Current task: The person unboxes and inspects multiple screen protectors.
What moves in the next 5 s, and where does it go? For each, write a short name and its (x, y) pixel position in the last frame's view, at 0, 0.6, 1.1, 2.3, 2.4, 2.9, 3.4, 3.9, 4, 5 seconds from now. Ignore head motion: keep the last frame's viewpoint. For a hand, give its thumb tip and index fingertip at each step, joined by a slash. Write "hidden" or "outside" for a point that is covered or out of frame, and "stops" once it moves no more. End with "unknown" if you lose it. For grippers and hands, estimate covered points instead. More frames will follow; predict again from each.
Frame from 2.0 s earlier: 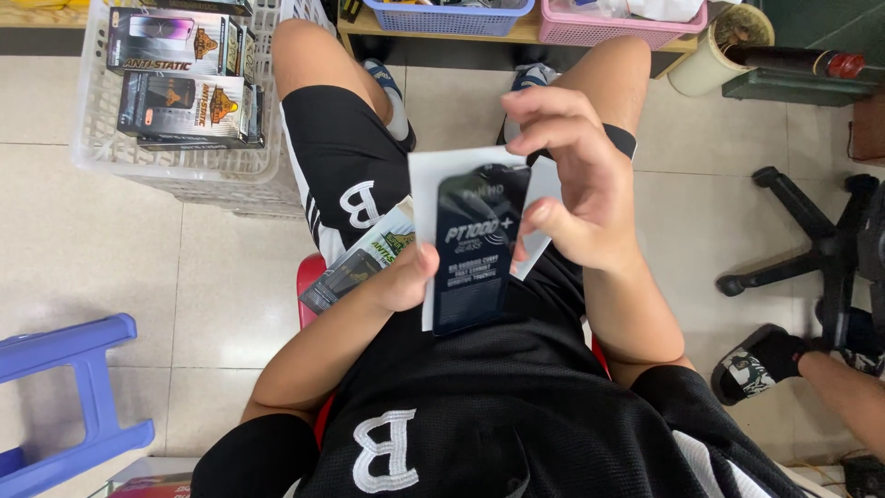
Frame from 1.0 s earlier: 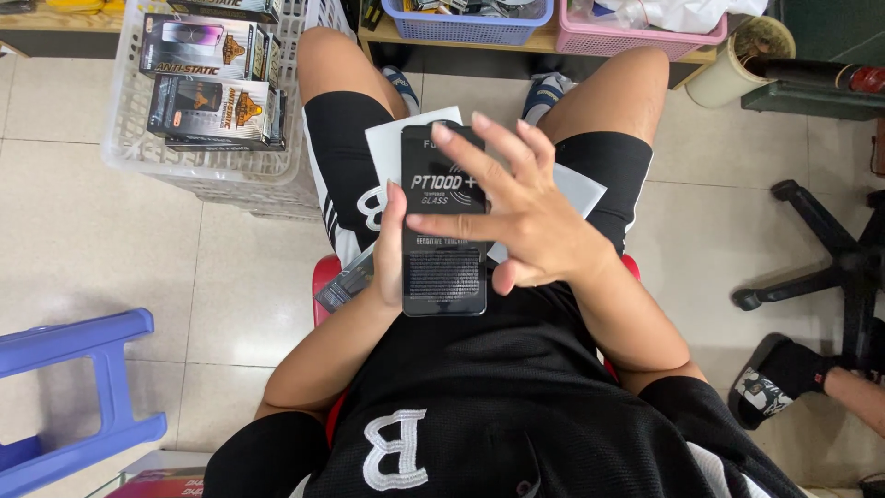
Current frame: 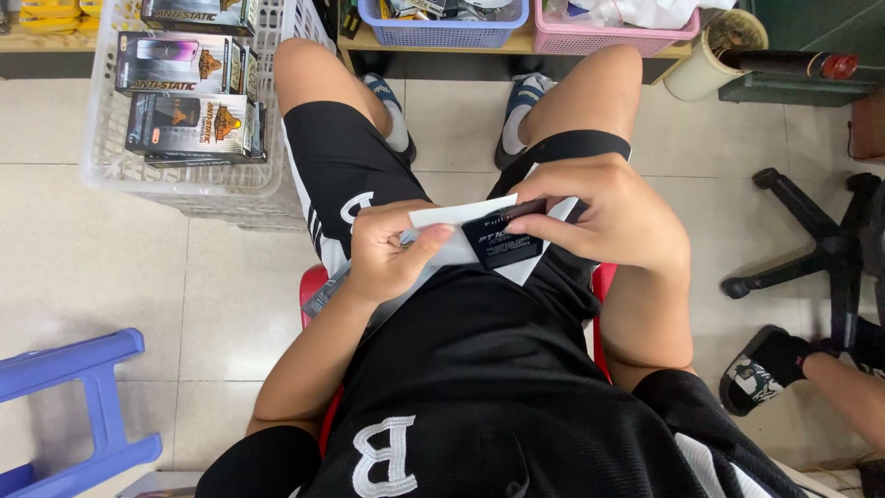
glossy black screen protector: (505, 238) (626, 194) (579, 187) hidden hidden hidden hidden hidden hidden hidden
white paper sleeve: (445, 238) (451, 236) (458, 236) (457, 223) (466, 207) (462, 211) (492, 196) (519, 215) (520, 223) hidden
white paper sleeve: (536, 246) (536, 246) (536, 246) (536, 246) (536, 246) (536, 246) (536, 246) (536, 246) (536, 246) (520, 223)
silver anti-static box labeled A5-A9: (329, 293) (329, 293) (329, 293) (329, 293) (329, 293) (392, 271) (389, 260) (396, 254) (392, 254) (409, 249)
left hand: (451, 229)/(455, 222) (449, 232)/(447, 214) (453, 235)/(441, 206) (452, 242)/(449, 217) (442, 259)/(427, 199) (419, 290)/(393, 216) (424, 283)/(403, 201) (429, 280)/(404, 219) (426, 278)/(399, 218) (436, 288)/(428, 201)
right hand: (516, 226)/(518, 199) (738, 170)/(758, 143) (655, 183)/(697, 169) (472, 228)/(460, 200) (492, 212)/(492, 196) (495, 202)/(504, 185) (529, 176)/(538, 170) (580, 195)/(594, 188) (579, 197)/(593, 192) (528, 211)/(546, 150)

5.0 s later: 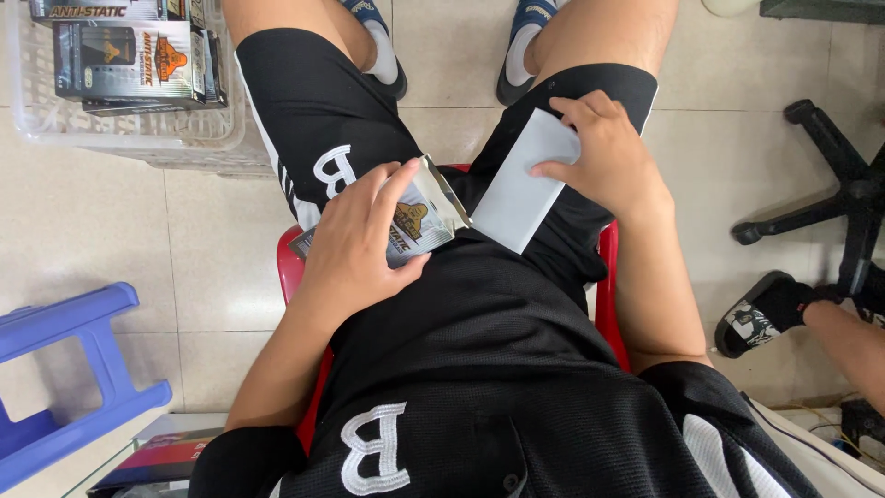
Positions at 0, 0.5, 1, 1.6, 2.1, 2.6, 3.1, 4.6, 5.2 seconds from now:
white paper sleeve: (524, 181) (525, 183) (469, 223) (465, 269) (454, 272) (445, 223) (391, 223) (423, 206) (464, 196)
matte dark screen protector: hidden hidden hidden hidden (531, 235) (570, 236) (431, 187) (467, 186) (523, 193)
silver anti-static box labeled A5-A9: (394, 221) (377, 225) (293, 262) stops
left hand: (428, 259)/(415, 163) (428, 244)/(385, 152) (468, 318)/(510, 159) (468, 299)/(513, 255) (457, 303)/(527, 249) (442, 205)/(503, 177) (365, 194)/(479, 200) (416, 190)/(494, 217) (465, 211)/(475, 184)
right hand: (534, 168)/(558, 93) (560, 129)/(568, 120) (513, 203)/(535, 182) (510, 246)/(502, 226) (535, 231)/(527, 211) (703, 140)/(838, 121) (483, 180)/(501, 111) (522, 130)/(499, 51) (569, 167)/(596, 128)

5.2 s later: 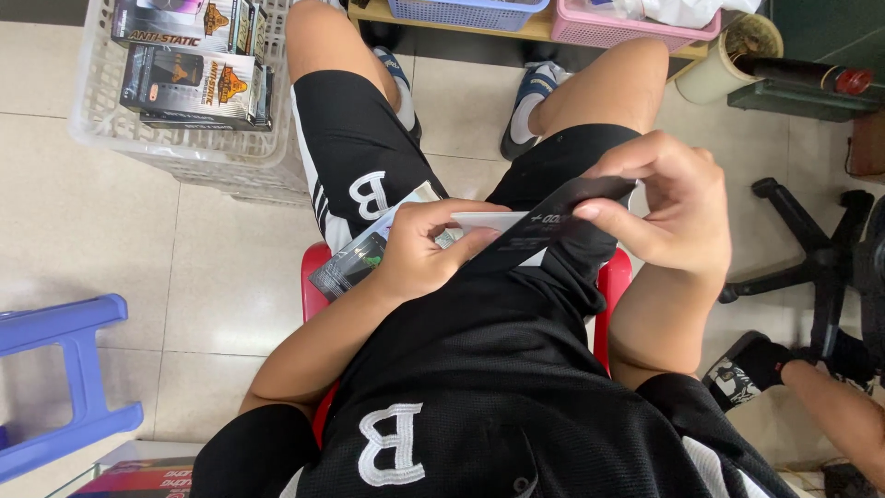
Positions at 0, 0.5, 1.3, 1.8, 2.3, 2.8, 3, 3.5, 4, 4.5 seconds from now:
white paper sleeve: (491, 225) (496, 234) (485, 230) (472, 223) (520, 168) (504, 178) (560, 212) (571, 224) hidden hidden
matte dark screen protector: (546, 224) (652, 209) (581, 190) hidden hidden hidden hidden hidden hidden hidden
silver anti-static box labeled A5-A9: (366, 252) (366, 252) (366, 252) (366, 252) (421, 235) (407, 229) (418, 235) (435, 237) (448, 238) (450, 239)
left hand: (493, 238)/(504, 215) (482, 230)/(485, 191) (489, 230)/(484, 207) (487, 225)/(476, 203) (456, 282)/(430, 183) (435, 259)/(410, 183) (454, 267)/(421, 198) (464, 271)/(446, 216) (469, 272)/(447, 221) (468, 272)/(424, 225)
right hand: (587, 205)/(611, 174) (752, 203)/(809, 172) (630, 180)/(701, 151) (516, 238)/(506, 201) (554, 168)/(558, 158) (567, 176)/(587, 165) (632, 210)/(660, 204) (639, 218)/(676, 215) (530, 294)/(534, 214) (481, 262)/(492, 231)

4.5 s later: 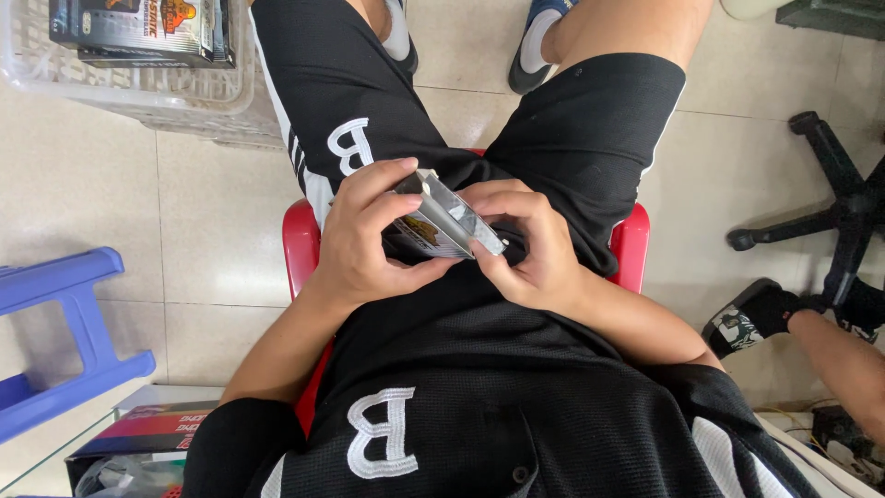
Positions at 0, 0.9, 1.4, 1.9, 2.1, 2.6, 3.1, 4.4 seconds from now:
silver anti-static box labeled A5-A9: (431, 221) (416, 213) (413, 206) (414, 206) (414, 205) (409, 223) (479, 227) outside
left hand: (459, 247)/(405, 197) (465, 255)/(442, 208) (468, 245)/(459, 214) (464, 241)/(433, 190) (460, 240)/(439, 181) (443, 267)/(393, 167) (465, 282)/(514, 183) (505, 14)/outside
right hand: (473, 238)/(486, 205) (482, 225)/(467, 205) (478, 220)/(464, 198) (460, 253)/(448, 200) (453, 256)/(442, 201) (500, 251)/(479, 167) (481, 227)/(478, 174) (589, 11)/(581, 2)

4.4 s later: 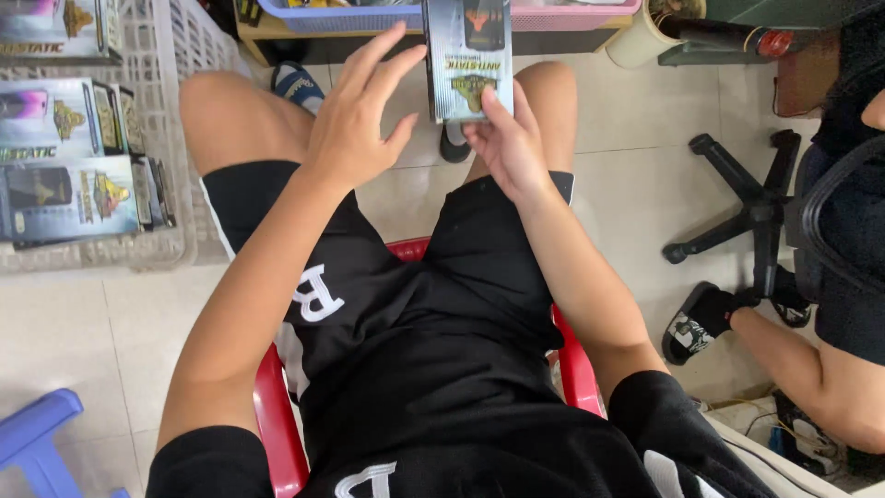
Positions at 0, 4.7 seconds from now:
left hand: (412, 123)/(423, 59) (409, 94)/(416, 53)
right hand: (492, 93)/(485, 80) outside

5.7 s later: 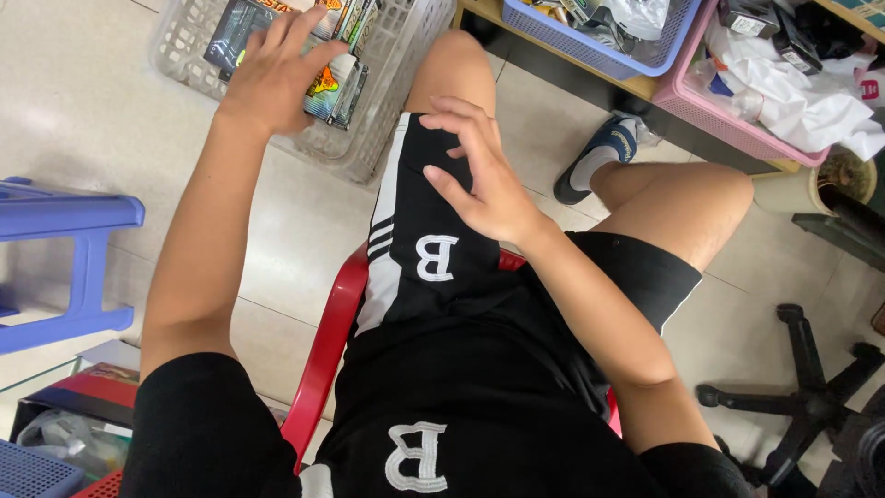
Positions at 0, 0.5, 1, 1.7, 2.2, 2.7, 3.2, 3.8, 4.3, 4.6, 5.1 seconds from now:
silver anti-static box with white label: (290, 66) (305, 124) (395, 260) (415, 289) (429, 296) (441, 289) (433, 206) (425, 181) (427, 173) (435, 186) (412, 176)
left hand: (303, 121)/(338, 48) (341, 184)/(299, 70) (427, 273)/(383, 203) (419, 324)/(429, 220) (417, 336)/(455, 244) (432, 338)/(459, 249) (439, 206)/(472, 157) (410, 238)/(453, 137) (421, 178)/(468, 129) (423, 190)/(472, 142) (412, 198)/(426, 137)
right hand: (431, 172)/(427, 120) (441, 187)/(438, 140) (413, 267)/(413, 204) (430, 294)/(426, 243) (462, 289)/(475, 275) (489, 317)/(490, 304) (530, 197)/(499, 162) (490, 204)/(496, 206) (492, 193)/(468, 188) (487, 209)/(481, 201) (526, 184)/(520, 187)

